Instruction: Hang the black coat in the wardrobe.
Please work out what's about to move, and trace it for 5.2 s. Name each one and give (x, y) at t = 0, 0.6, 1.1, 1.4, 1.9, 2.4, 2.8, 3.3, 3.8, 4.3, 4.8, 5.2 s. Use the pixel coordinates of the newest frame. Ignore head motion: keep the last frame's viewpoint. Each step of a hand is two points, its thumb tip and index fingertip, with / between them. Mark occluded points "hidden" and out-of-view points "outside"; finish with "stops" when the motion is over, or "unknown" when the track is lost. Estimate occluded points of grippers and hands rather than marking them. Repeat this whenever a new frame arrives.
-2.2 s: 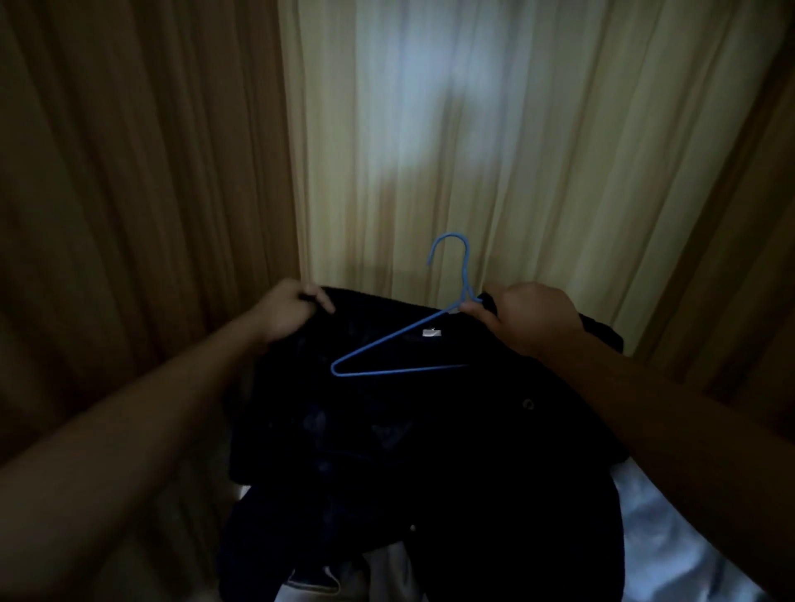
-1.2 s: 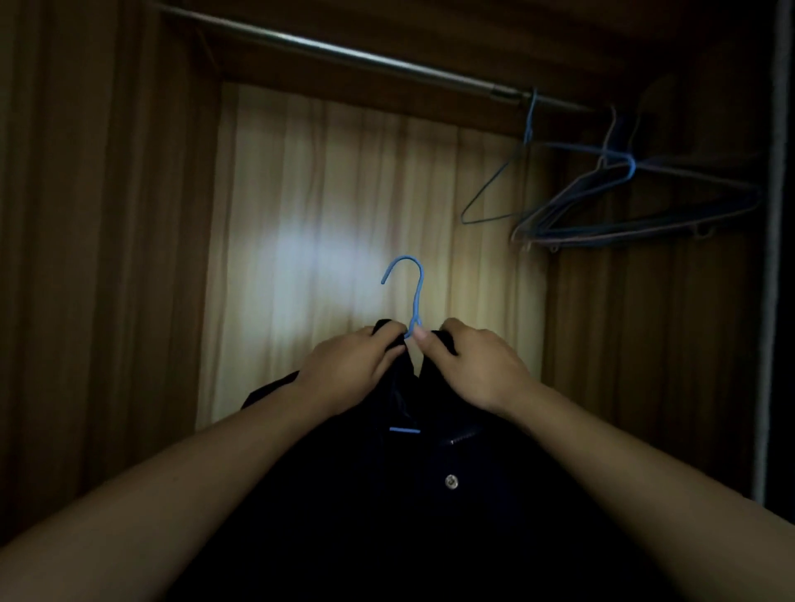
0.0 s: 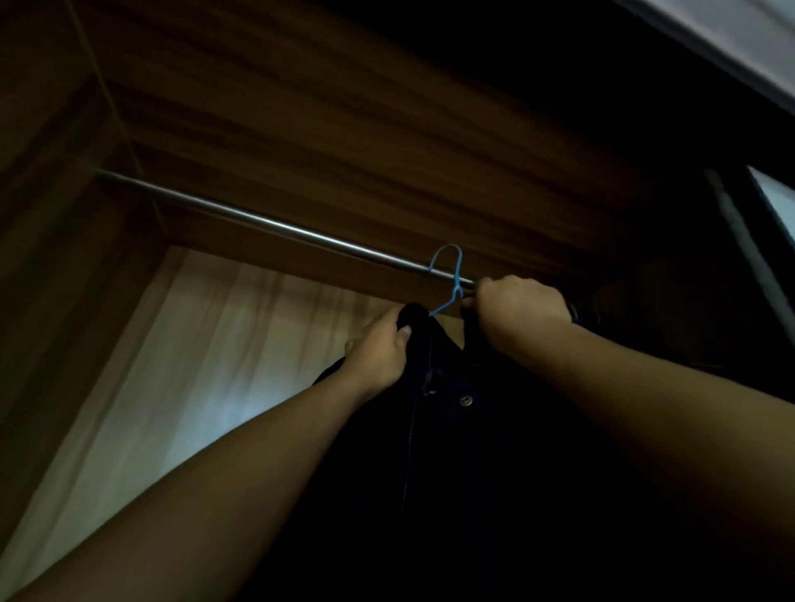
black buttoned coat: (441, 465) (430, 476) (444, 525) (451, 538) (442, 549) (449, 544) (442, 523) (442, 541) (434, 552) (458, 535) (471, 515) (457, 516)
blue wire hanger: (456, 302) (441, 317) (443, 325) (443, 302) stops
blue wire hanger: (486, 315) (486, 315) (486, 315) (486, 315) (486, 315) (486, 315) (486, 315) (486, 315) (486, 315) (486, 315) (545, 348) (554, 313)
left hand: (408, 321)/(412, 309) (400, 340)/(407, 330) (386, 366)/(397, 351) (392, 387)/(396, 368) (408, 406)/(411, 394) (375, 412)/(385, 392) (399, 391)/(401, 362) (424, 422)/(433, 391) (417, 435)/(413, 398) (463, 352)/(443, 310) (536, 329)/(533, 314) (517, 335)/(516, 324)
right hand: (471, 299)/(483, 301) (473, 318)/(466, 317) (471, 350)/(490, 321) (486, 394)/(482, 364) (422, 400)/(411, 352) (506, 429)/(519, 384) (505, 396)/(492, 381) (446, 426)/(439, 407) (405, 406)/(419, 401) (506, 333)/(511, 329) (594, 383)/(603, 376) (619, 341)/(621, 341)

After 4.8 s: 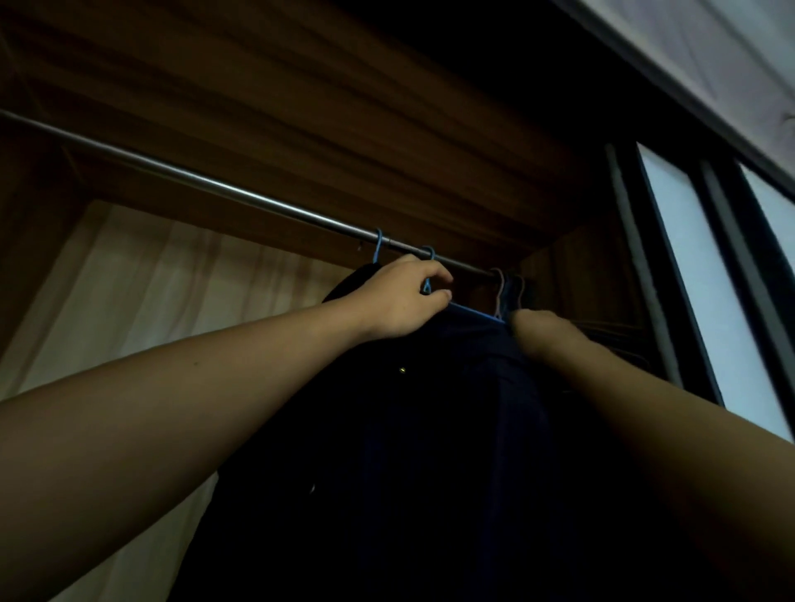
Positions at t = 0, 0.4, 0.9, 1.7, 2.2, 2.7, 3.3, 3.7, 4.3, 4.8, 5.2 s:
black buttoned coat: (385, 453) (373, 454) (375, 452) (373, 574) (352, 513) (375, 502) (375, 490) (379, 497) (350, 494) (348, 537) (404, 577)
blue wire hanger: (453, 307) (458, 274) (463, 300) (498, 279) (482, 292) (491, 306) (480, 307) (480, 307) (475, 261) (599, 256) hidden
left hand: (450, 290)/(451, 277) (433, 296)/(435, 286) (416, 304)/(418, 291) (550, 367)/(540, 335) (466, 326)/(455, 303) (452, 334)/(445, 308) (419, 333)/(418, 309) (406, 329)/(407, 305) (406, 337)/(409, 313) (475, 316)/(460, 284) (739, 368)/(715, 338)
right hand: (504, 340)/(515, 334) (527, 302)/(530, 303) (535, 328)/(530, 325) (642, 353)/(653, 343) (556, 351)/(560, 323) (562, 350)/(572, 337) (543, 362)/(534, 343) (538, 343)/(525, 332) (533, 287)/(532, 286) (729, 274)/(717, 273) unknown

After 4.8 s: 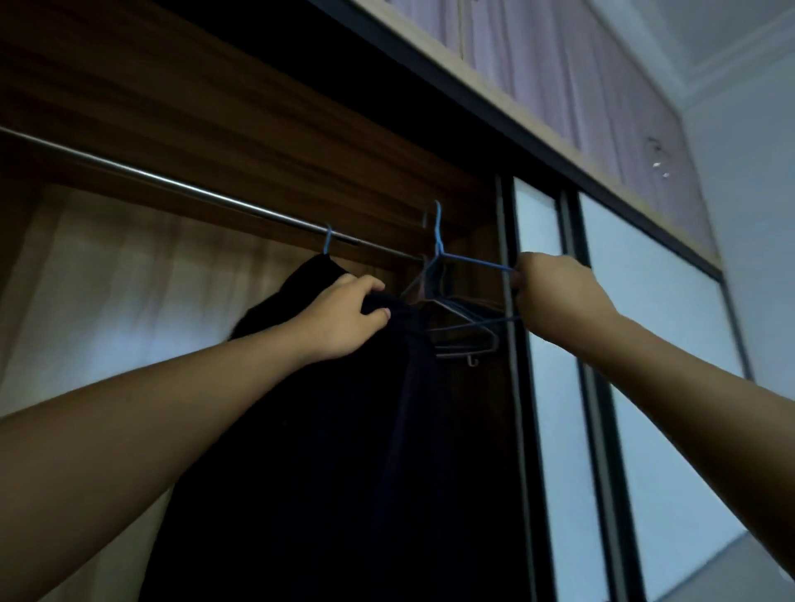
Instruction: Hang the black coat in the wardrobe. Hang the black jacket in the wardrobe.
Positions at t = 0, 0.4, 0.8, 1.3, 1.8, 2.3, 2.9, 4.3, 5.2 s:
black buttoned coat: (311, 441) (345, 459) hidden hidden hidden hidden hidden hidden hidden
blue wire hanger: (445, 285) (598, 350) outside hidden hidden hidden hidden hidden hidden
left hand: (391, 307)/(384, 283) (526, 339)/(523, 321) outside unknown
right hand: (529, 286)/(525, 285) outside unknown

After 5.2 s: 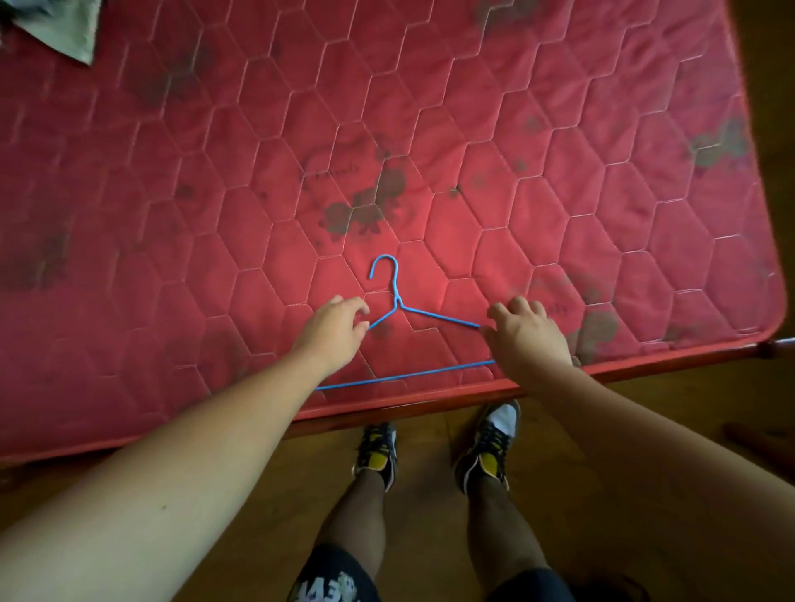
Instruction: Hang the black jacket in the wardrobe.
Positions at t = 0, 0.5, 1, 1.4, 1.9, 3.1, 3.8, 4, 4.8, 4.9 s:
blue wire hanger: (400, 341) (438, 365) stops
left hand: (363, 326)/(366, 317) (559, 396)/(560, 339) unknown
right hand: (488, 330)/(496, 318) outside unknown

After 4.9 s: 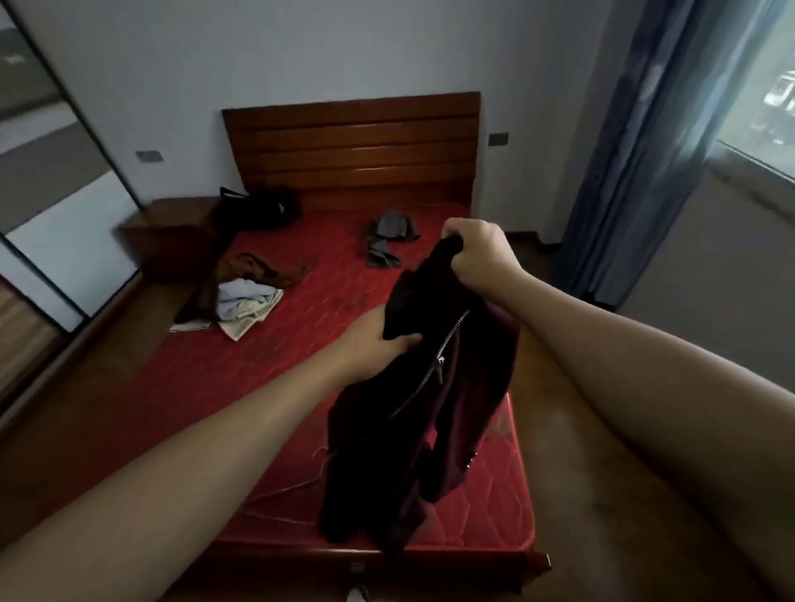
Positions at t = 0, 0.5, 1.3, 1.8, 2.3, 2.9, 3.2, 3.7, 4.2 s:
maroon and black zippered jacket: (416, 391) (372, 405) (384, 340) (428, 329) (419, 303) (434, 280) (472, 287) (453, 304) (346, 283)
left hand: (421, 339)/(415, 320) (384, 317)/(388, 295) (390, 229)/(378, 195) (378, 285)/(384, 263) (430, 185)/(429, 168) (377, 235)/(360, 217) (437, 264)/(400, 245) (359, 251)/(373, 234) (235, 182)/(263, 150)
right hand: (466, 261)/(449, 255) (387, 265)/(380, 270) (417, 230)/(406, 204) (479, 168)/(456, 153) (453, 212)/(448, 192) (460, 148)/(440, 131) (475, 152)/(451, 135) (532, 197)/(512, 177) (415, 238)/(409, 213)

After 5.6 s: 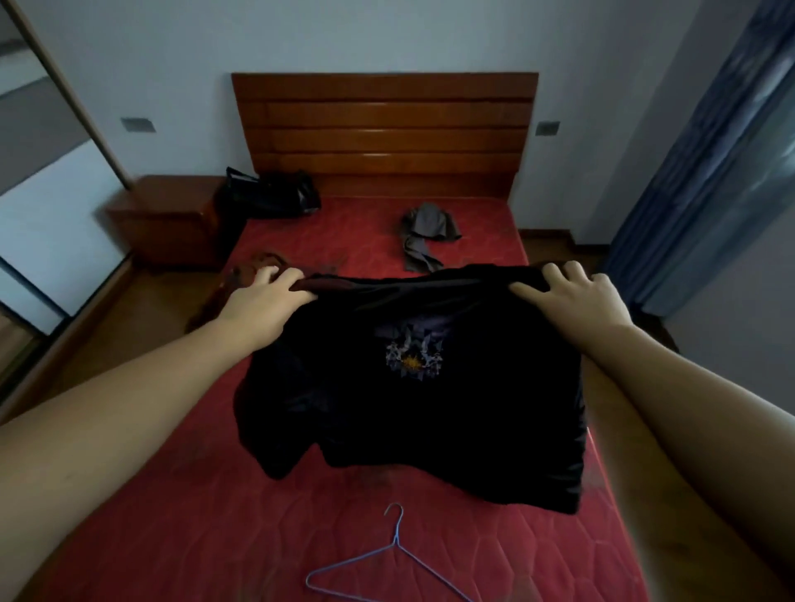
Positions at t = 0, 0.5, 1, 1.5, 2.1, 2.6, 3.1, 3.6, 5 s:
blue wire hanger: (391, 573) (391, 573) (391, 573) (395, 576) (406, 573) (424, 469) (433, 417) (476, 391) (457, 387)
maroon and black zippered jacket: (416, 379) (421, 426) (419, 452) (423, 450) (423, 450) (423, 450) (431, 457) (439, 457) (430, 457)
left hand: (271, 310)/(316, 297) (343, 367)/(361, 358) (394, 475)/(400, 470) (368, 551)/(377, 535) (396, 554)/(392, 559) (427, 452)/(426, 463) (429, 406)/(431, 415) (469, 393)/(475, 394) (418, 415)/(421, 415)
right hand: (544, 319)/(513, 276) (503, 387)/(484, 358) (472, 443)/(465, 415) (438, 561)/(434, 552) (440, 552)/(447, 544) (452, 462)/(463, 464) (502, 416)/(505, 409) (472, 398)/(478, 389) (451, 380)/(461, 392)

